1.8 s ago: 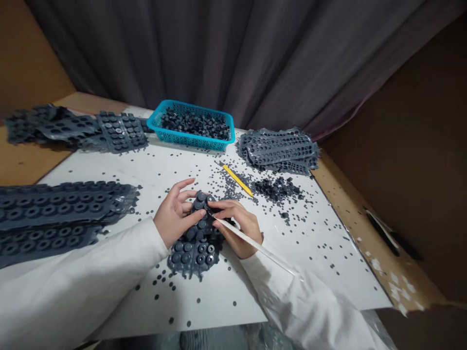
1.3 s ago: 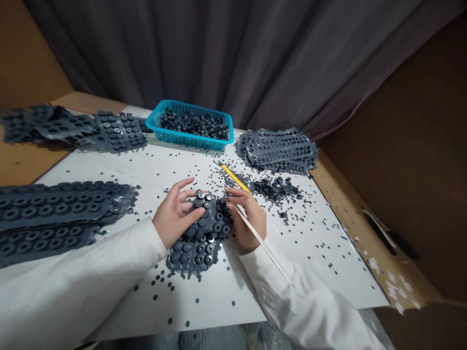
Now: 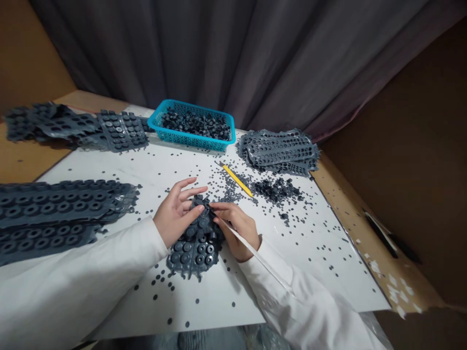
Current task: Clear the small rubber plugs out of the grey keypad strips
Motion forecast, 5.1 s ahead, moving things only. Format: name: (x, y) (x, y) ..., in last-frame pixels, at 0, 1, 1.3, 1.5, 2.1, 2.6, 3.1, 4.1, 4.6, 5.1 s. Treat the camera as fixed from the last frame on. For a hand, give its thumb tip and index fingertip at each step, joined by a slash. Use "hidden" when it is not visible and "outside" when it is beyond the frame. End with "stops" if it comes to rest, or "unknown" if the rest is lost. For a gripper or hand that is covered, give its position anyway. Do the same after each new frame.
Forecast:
thin white stick: (255, 254) (253, 247) (250, 263) (250, 254) (257, 242) (254, 248) (249, 258) (262, 246) (259, 249) (260, 249)
left hand: (206, 205)/(195, 182) (206, 215)/(200, 186) (207, 214)/(202, 187) (206, 213)/(202, 189) (204, 212)/(204, 199) (205, 211)/(201, 196) (205, 212)/(203, 197) (207, 208)/(207, 210) (207, 210)/(202, 217) (208, 211)/(203, 219)
right hand: (217, 218)/(214, 222) (215, 224)/(214, 224) (212, 225)/(207, 222) (222, 214)/(215, 211) (219, 218)/(218, 218) (215, 223)/(214, 221) (215, 218)/(208, 215) (223, 217)/(221, 216) (218, 225)/(216, 221) (223, 216)/(219, 216)

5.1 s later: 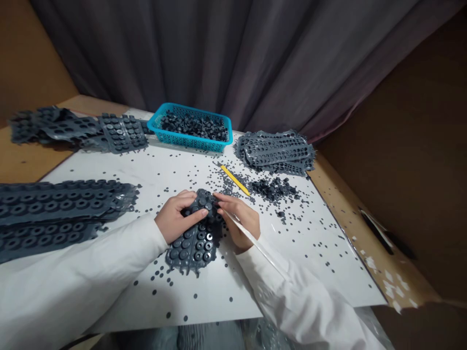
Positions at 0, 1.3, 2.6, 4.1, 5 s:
thin white stick: (255, 243) (257, 237) (249, 237) (250, 229) (242, 235)
left hand: (206, 209)/(201, 216) (204, 209)/(206, 203) (206, 200)/(205, 200) (205, 200)/(202, 194) (204, 200)/(200, 194)
right hand: (220, 213)/(216, 212) (221, 212)/(219, 211) (224, 200)/(217, 196) (213, 210)/(211, 210) (207, 218)/(205, 219)

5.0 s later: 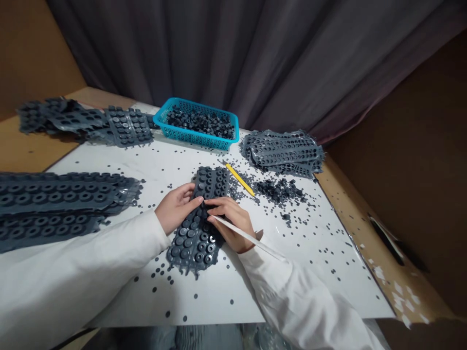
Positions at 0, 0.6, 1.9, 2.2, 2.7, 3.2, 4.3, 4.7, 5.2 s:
thin white stick: (247, 236) (249, 239) (247, 238) (251, 238) (249, 255) (254, 234) (254, 237) (252, 249) (254, 240)
left hand: (208, 198)/(204, 192) (208, 198)/(201, 192) (200, 212)/(199, 190) (201, 210)/(200, 190) (203, 208)/(202, 191) (201, 214)/(202, 190) (203, 212)/(197, 189) stops

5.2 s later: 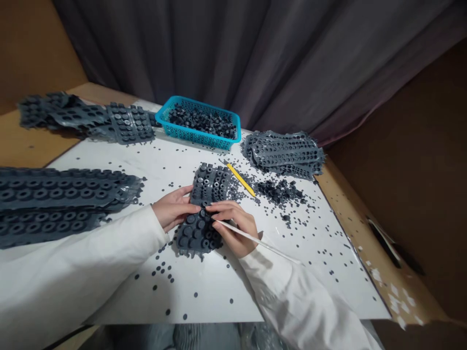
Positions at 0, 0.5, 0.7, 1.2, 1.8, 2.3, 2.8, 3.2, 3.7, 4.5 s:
grey rubber keypad strip: (205, 206) (205, 207) (206, 206) (204, 204) (209, 205) (205, 202) (208, 205) (206, 199) stops
thin white stick: (255, 240) (252, 252) (248, 259) (255, 240) (261, 237) (253, 245) (253, 247) (255, 246) (254, 246) (254, 253)
left hand: (204, 210)/(202, 187) (205, 210)/(201, 188) (206, 210)/(203, 187) (205, 207)/(203, 186) (206, 206)/(205, 187) (203, 213)/(204, 185) (206, 216)/(206, 189) (201, 209)/(205, 184) (201, 216)/(205, 178) (203, 215)/(200, 179)
right hand: (214, 223)/(213, 224) (211, 225)/(207, 225) (217, 214)/(209, 213) (214, 222)/(213, 223) (228, 206)/(223, 206) (212, 226)/(210, 227) (221, 212)/(216, 212) (211, 229)/(210, 231) (211, 229)/(210, 230) (210, 232)/(208, 231)

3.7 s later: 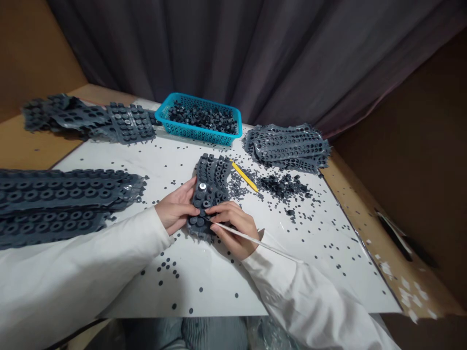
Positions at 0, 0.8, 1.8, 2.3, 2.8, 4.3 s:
thin white stick: (258, 241) (258, 249) (260, 240) (254, 257) (266, 235) (260, 250)
right hand: (214, 225)/(213, 226) (212, 228)/(210, 227) (217, 225)/(214, 224) (219, 216)/(211, 215) (221, 217)/(220, 218) (215, 228)/(213, 226)

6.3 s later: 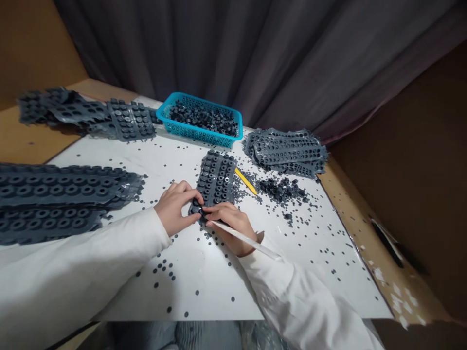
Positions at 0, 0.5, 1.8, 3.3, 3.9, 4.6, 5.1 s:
thin white stick: (244, 239) (238, 254) (235, 238) (238, 204) (237, 223) (237, 204) (237, 194)
left hand: (198, 212)/(201, 205) (197, 212)/(201, 204) (195, 214)/(191, 208) stops
right hand: (208, 223)/(206, 225) (208, 222)/(203, 224) (201, 220)/(197, 223) (204, 203)/(203, 204) (201, 210)/(198, 212) (203, 202)/(203, 204) (210, 189)/(208, 191)

